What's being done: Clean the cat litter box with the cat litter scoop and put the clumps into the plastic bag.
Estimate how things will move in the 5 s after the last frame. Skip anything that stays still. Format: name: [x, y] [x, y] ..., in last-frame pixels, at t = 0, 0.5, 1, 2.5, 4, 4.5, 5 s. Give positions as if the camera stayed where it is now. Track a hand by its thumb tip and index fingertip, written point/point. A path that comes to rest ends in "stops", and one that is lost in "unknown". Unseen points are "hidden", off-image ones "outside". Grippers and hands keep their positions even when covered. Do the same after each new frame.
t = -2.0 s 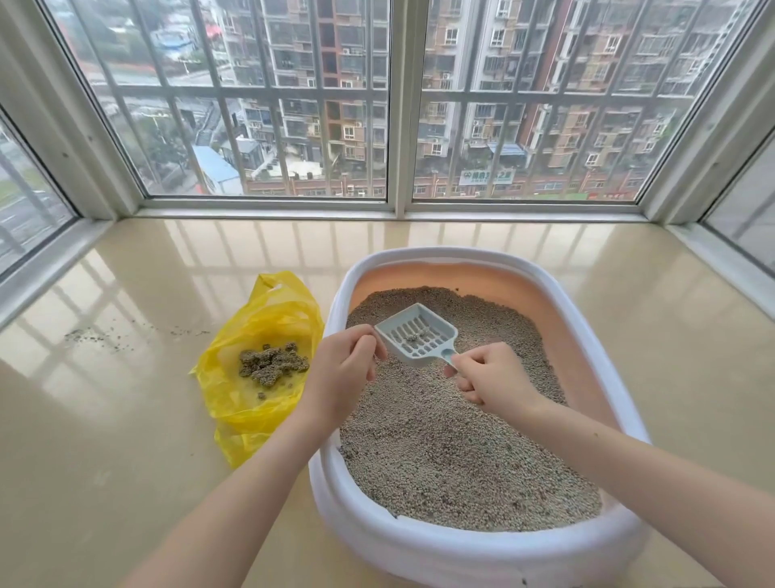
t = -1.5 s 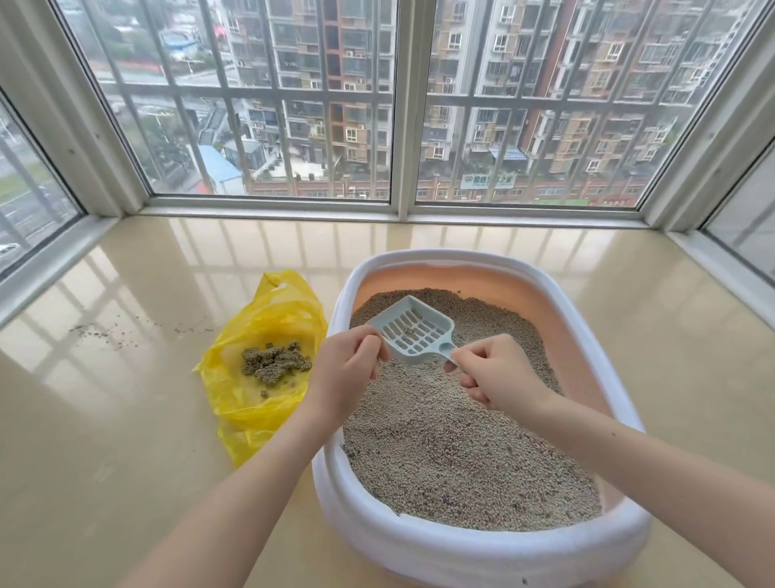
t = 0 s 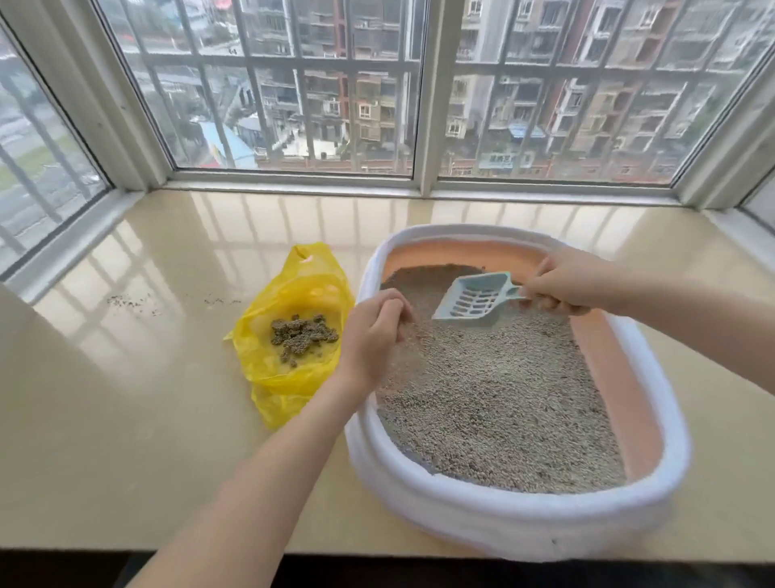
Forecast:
light blue litter scoop: [480, 297] [461, 421] [424, 412] [371, 254] [423, 270] [479, 291] [417, 297]
left hand: [399, 306]/[412, 326] [397, 303]/[410, 323] [398, 304]/[409, 324] [417, 326]/[416, 349] [419, 319]/[416, 343] [428, 331]/[418, 347] [410, 289]/[404, 315]
right hand: [524, 294]/[525, 311] [487, 403]/[501, 418] [447, 398]/[460, 417] [415, 246]/[431, 266] [459, 293]/[443, 270] [517, 324]/[507, 302] [433, 317]/[436, 304]

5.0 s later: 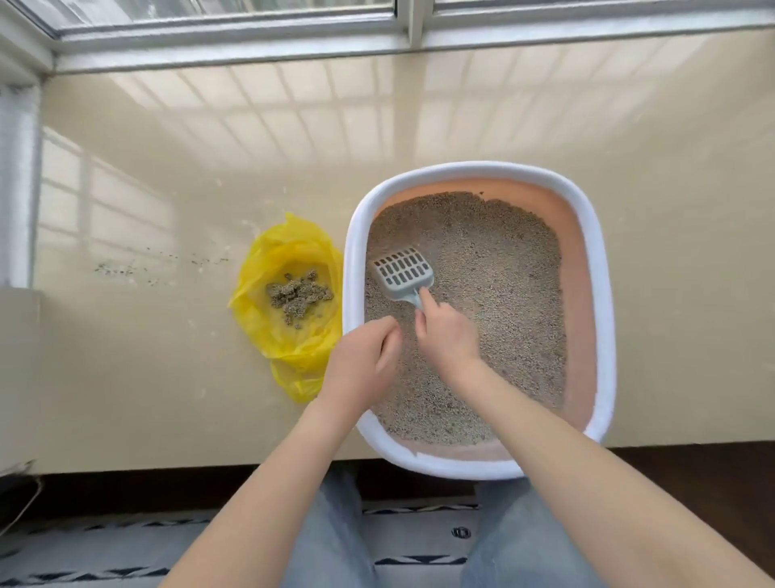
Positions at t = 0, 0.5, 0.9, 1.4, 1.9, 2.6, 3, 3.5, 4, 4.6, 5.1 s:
light blue litter scoop: [404, 276] [442, 336] [471, 220] [497, 383] [505, 294] [499, 350] [526, 405] [538, 276] [558, 416] [473, 403] [468, 418]
left hand: [393, 332]/[389, 349] [379, 346]/[382, 367] [388, 342]/[395, 358] [405, 336]/[413, 359] [405, 349]/[416, 371] [406, 341]/[414, 365] [408, 355]/[418, 378] [418, 348]/[430, 371] [420, 339]/[431, 362] [378, 354]/[392, 375] [384, 351]/[395, 372]
right hand: [420, 306]/[424, 279] [459, 367]/[456, 336] [476, 253]/[482, 231] [509, 421]/[510, 385] [512, 319]/[510, 307] [510, 369]/[508, 344] [546, 433]/[536, 410] [544, 298]/[535, 297] [575, 445]/[563, 432] [503, 406]/[482, 391] [507, 414]/[479, 402]

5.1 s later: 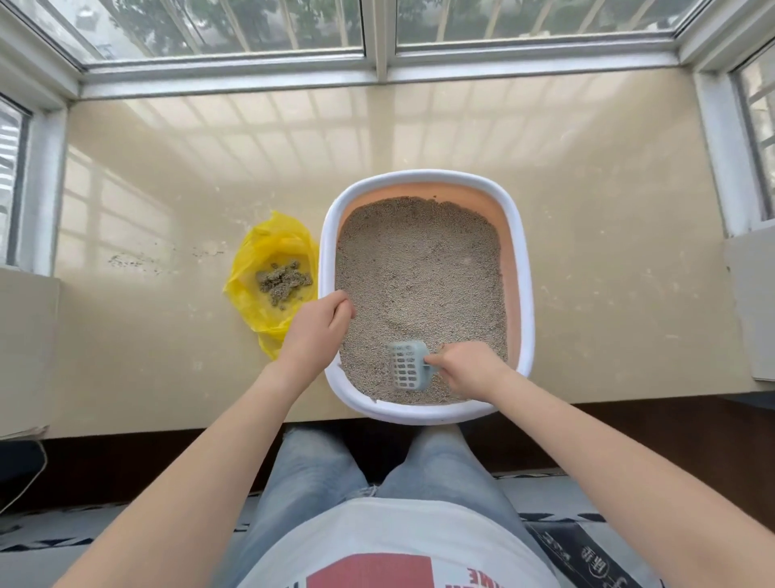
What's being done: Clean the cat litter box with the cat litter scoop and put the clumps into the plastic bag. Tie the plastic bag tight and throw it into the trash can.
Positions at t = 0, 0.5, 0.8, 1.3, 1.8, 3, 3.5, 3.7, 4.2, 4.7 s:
light blue litter scoop: [413, 365] [459, 338] [454, 363] [441, 334] [485, 335] [476, 348] stops
left hand: [342, 304]/[350, 321] [356, 300]/[364, 318] [353, 303]/[362, 320] [365, 312]/[371, 330] [368, 307]/[377, 325] [370, 307]/[377, 325] [340, 319]/[349, 337] [300, 333]/[311, 348] [282, 347]/[276, 331] [275, 357]/[283, 349]
right hand: [446, 364]/[426, 358] [492, 339]/[468, 328] [491, 361]/[464, 350] [469, 343]/[453, 328] [516, 350]/[499, 332] [503, 367]/[496, 361] [437, 333]/[437, 317] [382, 317]/[381, 298] [272, 246]/[260, 208] [267, 233]/[267, 229]

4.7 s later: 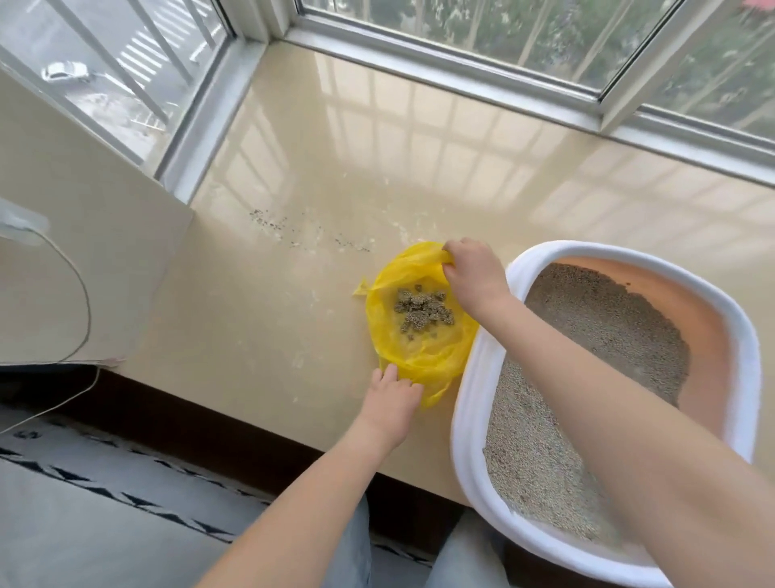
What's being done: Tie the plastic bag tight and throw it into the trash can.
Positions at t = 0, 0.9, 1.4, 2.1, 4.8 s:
yellow plastic bag: [419, 319] [528, 318] outside outside outside
left hand: [401, 399]/[410, 392] [509, 349]/[498, 342] unknown
right hand: [453, 260]/[449, 254] [689, 204]/[672, 160] unknown

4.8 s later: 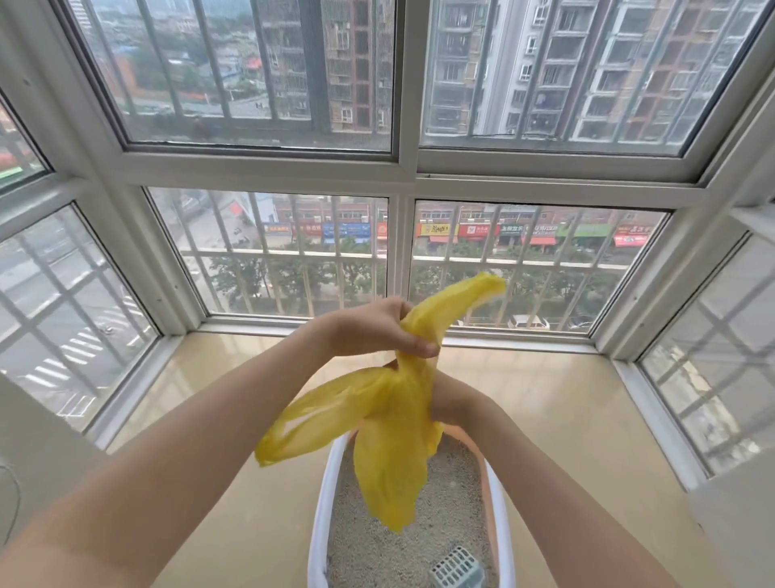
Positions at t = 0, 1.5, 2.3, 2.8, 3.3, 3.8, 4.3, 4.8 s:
yellow plastic bag: [395, 424] [384, 411] [389, 417] [404, 408] [400, 414] [373, 417] [345, 413] [329, 409]
left hand: [442, 358]/[431, 355] [371, 376]/[379, 358] [390, 337]/[415, 342] [394, 331]/[402, 339] [385, 337]/[393, 354] [374, 339]/[387, 352] [364, 340]/[373, 353] [351, 345]/[366, 355]
right hand: [381, 404]/[369, 388] [394, 367]/[379, 340] [387, 363]/[378, 325] [422, 332]/[414, 338] [421, 348]/[417, 358] [389, 374]/[387, 365] [377, 372]/[375, 371] [345, 373]/[354, 354]

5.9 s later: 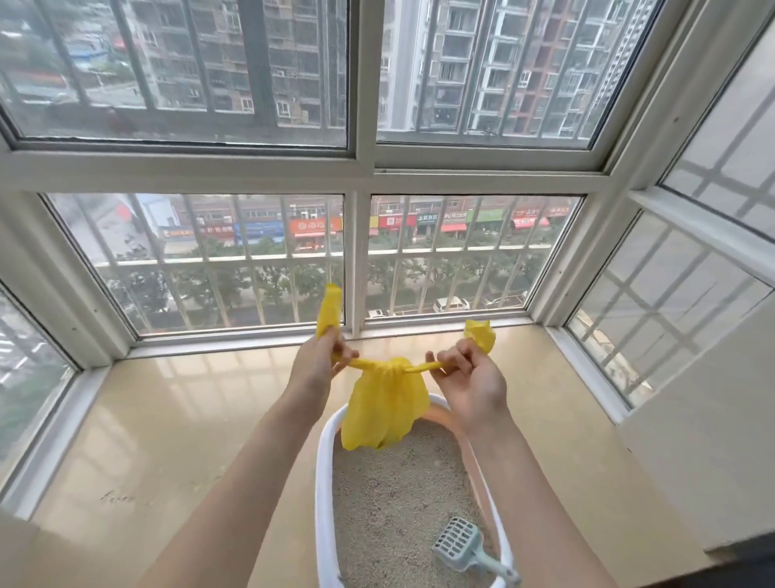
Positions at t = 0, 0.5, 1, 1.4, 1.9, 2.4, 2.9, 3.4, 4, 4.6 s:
yellow plastic bag: [387, 398] [415, 392] [447, 429] [485, 464] [711, 587] outside outside outside outside outside
left hand: [335, 331]/[346, 346] [420, 362]/[410, 331] [461, 406]/[450, 418] [505, 432]/[508, 435] outside outside outside outside outside outside
right hand: [461, 343]/[465, 354] [432, 302]/[419, 322] [482, 292]/[484, 308] [536, 365]/[531, 350] [767, 551]/[767, 537] outside outside outside outside outside

